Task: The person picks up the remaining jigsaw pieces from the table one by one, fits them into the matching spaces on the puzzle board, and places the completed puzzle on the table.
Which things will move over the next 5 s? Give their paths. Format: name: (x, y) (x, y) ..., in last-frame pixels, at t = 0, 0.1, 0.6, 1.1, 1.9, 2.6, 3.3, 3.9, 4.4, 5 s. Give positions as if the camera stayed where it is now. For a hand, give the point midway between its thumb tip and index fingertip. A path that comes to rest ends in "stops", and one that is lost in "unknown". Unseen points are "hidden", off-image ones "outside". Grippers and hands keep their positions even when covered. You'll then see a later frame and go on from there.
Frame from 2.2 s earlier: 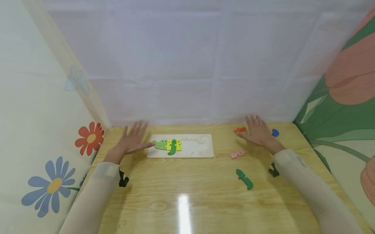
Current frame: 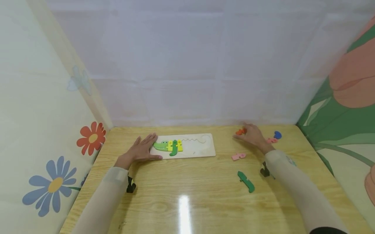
orange puzzle piece: (241, 131) (241, 132) (241, 132) (241, 132) (242, 133) (242, 134) (238, 133) (234, 133) (230, 134) (223, 135)
right hand: (232, 129) (232, 130) (232, 131) (233, 131) (234, 134) (234, 135) (231, 133) (227, 133) (224, 134) (216, 135)

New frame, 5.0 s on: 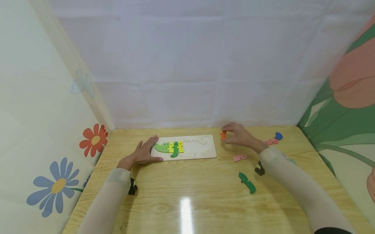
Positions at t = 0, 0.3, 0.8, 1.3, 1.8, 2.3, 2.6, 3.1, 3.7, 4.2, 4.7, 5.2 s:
orange puzzle piece: (223, 136) (220, 136) (216, 137) (211, 138) (206, 138) (203, 140) (201, 140) (199, 141) (196, 142) (193, 144) (191, 145) (189, 147)
right hand: (216, 136) (213, 137) (208, 138) (203, 139) (199, 139) (195, 140) (193, 141) (191, 142) (188, 144) (186, 145) (183, 146) (181, 147)

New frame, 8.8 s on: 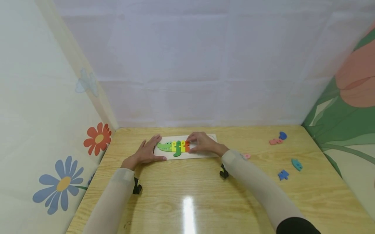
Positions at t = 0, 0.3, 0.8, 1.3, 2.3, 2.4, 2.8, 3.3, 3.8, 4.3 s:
right hand: (181, 148) (180, 147) (182, 146) (186, 144) (200, 143) (201, 143) (208, 143) (217, 143) (225, 145) (232, 149)

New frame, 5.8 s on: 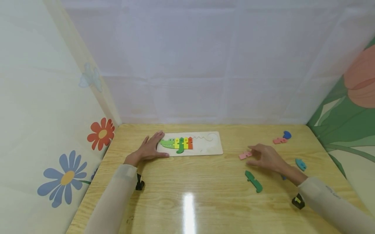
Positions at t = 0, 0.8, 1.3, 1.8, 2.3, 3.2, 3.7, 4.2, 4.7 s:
pink puzzle piece: (246, 155) (244, 153) (243, 152) (241, 152) (240, 150) (240, 148) (238, 144) (236, 140) (233, 139)
right hand: (241, 155) (237, 153) (235, 152) (234, 151) (233, 151) (232, 148) (231, 143) (230, 140) (226, 138)

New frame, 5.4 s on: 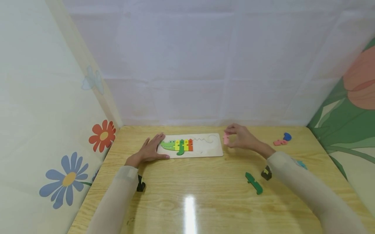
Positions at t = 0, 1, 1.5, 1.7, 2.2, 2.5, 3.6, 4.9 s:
pink puzzle piece: (226, 139) (217, 137) (212, 138) (210, 139) (207, 139) (204, 140) (198, 143) (195, 145)
right hand: (219, 138) (210, 138) (206, 138) (204, 138) (200, 140) (197, 142) (191, 144) (187, 145)

